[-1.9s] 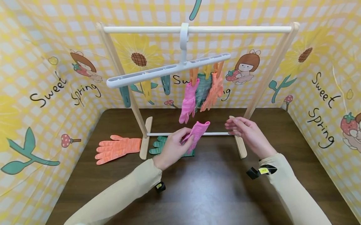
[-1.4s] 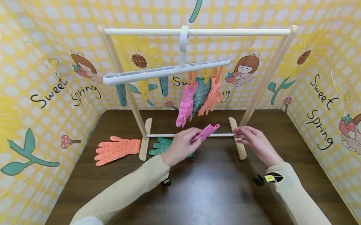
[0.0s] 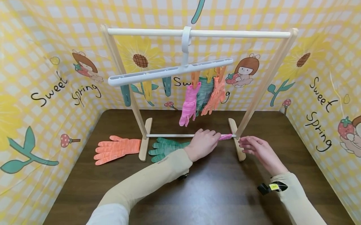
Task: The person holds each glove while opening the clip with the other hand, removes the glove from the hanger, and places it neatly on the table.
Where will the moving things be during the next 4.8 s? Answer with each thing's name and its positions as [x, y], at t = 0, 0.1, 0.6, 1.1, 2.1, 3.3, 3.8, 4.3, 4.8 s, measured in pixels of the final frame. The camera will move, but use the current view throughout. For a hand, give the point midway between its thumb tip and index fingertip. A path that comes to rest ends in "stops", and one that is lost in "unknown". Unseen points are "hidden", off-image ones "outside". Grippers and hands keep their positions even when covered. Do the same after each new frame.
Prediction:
pink knit glove: [223, 137] [224, 140] [218, 150] [217, 149] [217, 149] [213, 150] stops
left hand: [211, 138] [211, 141] [212, 152] [213, 154] [212, 154] [191, 121] [181, 102] stops
right hand: [235, 138] [235, 138] [236, 140] [237, 141] [235, 141] [227, 133] [222, 128] [216, 123] [209, 113]

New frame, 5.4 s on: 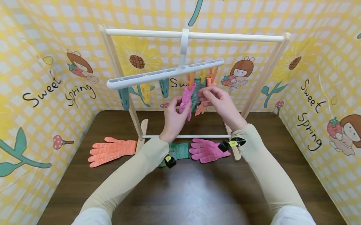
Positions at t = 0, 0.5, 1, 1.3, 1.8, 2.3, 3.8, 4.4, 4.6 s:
pink knit glove: [187, 102] [188, 106] [190, 107] [191, 108] [192, 109] [192, 113] [189, 123] [193, 127] [194, 131]
left hand: [183, 102] [181, 102] [181, 103] [182, 104] [182, 104] [183, 109] [182, 121] [184, 128] [186, 132]
right hand: [195, 92] [190, 82] [185, 80] [184, 80] [184, 79] [185, 80] [191, 88] [201, 103] [206, 110]

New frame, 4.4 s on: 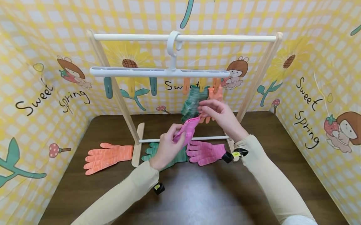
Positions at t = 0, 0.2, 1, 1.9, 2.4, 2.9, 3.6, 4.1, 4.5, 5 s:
pink knit glove: [188, 129] [190, 134] [208, 154] [216, 171] [219, 173] [219, 175] [219, 177] [218, 180] [212, 179] [212, 179]
left hand: [180, 131] [182, 135] [200, 155] [211, 173] [213, 179] [211, 179] [212, 180] [212, 175] [205, 157] [189, 129]
right hand: [195, 105] [202, 112] [222, 130] [226, 140] [226, 142] [225, 142] [224, 140] [223, 137] [220, 131] [216, 119]

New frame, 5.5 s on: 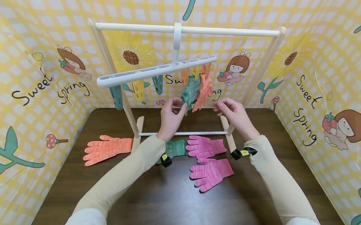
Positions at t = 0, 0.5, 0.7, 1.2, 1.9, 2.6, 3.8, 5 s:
green knit glove: [191, 92] [192, 92] [192, 92] [192, 94] [192, 101] [193, 107] [191, 112] [177, 129]
left hand: [179, 102] [182, 88] [182, 87] [186, 89] [184, 90] [187, 93] [186, 103] [175, 119]
right hand: [209, 104] [202, 92] [200, 89] [195, 80] [196, 79] [193, 77] [192, 78] [193, 81]

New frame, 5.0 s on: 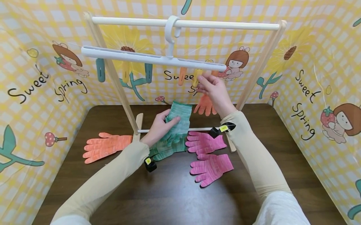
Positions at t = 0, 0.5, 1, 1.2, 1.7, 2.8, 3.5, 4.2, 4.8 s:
green knit glove: [177, 125] [175, 131] [175, 142] [176, 149] [170, 168] [171, 170] stops
left hand: [174, 116] [172, 123] [170, 137] [172, 142] [168, 159] [172, 157] [172, 158] [180, 142] [184, 112]
right hand: [192, 77] [197, 86] [204, 101] [205, 105] [207, 109] [208, 113] [208, 108] [209, 93] [211, 74]

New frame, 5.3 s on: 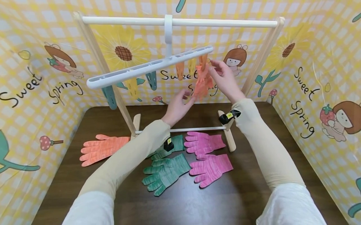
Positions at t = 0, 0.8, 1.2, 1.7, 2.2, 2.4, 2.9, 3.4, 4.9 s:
orange knit glove: [202, 82] [206, 80] [206, 85] [212, 92] [218, 95] [217, 98] [210, 105] [199, 116] [172, 134]
left hand: [188, 96] [196, 79] [198, 84] [203, 85] [204, 88] [203, 89] [199, 95] [188, 106] [160, 122]
right hand: [203, 65] [202, 63] [202, 62] [204, 63] [205, 64] [205, 65] [205, 65] [205, 66] [204, 78]

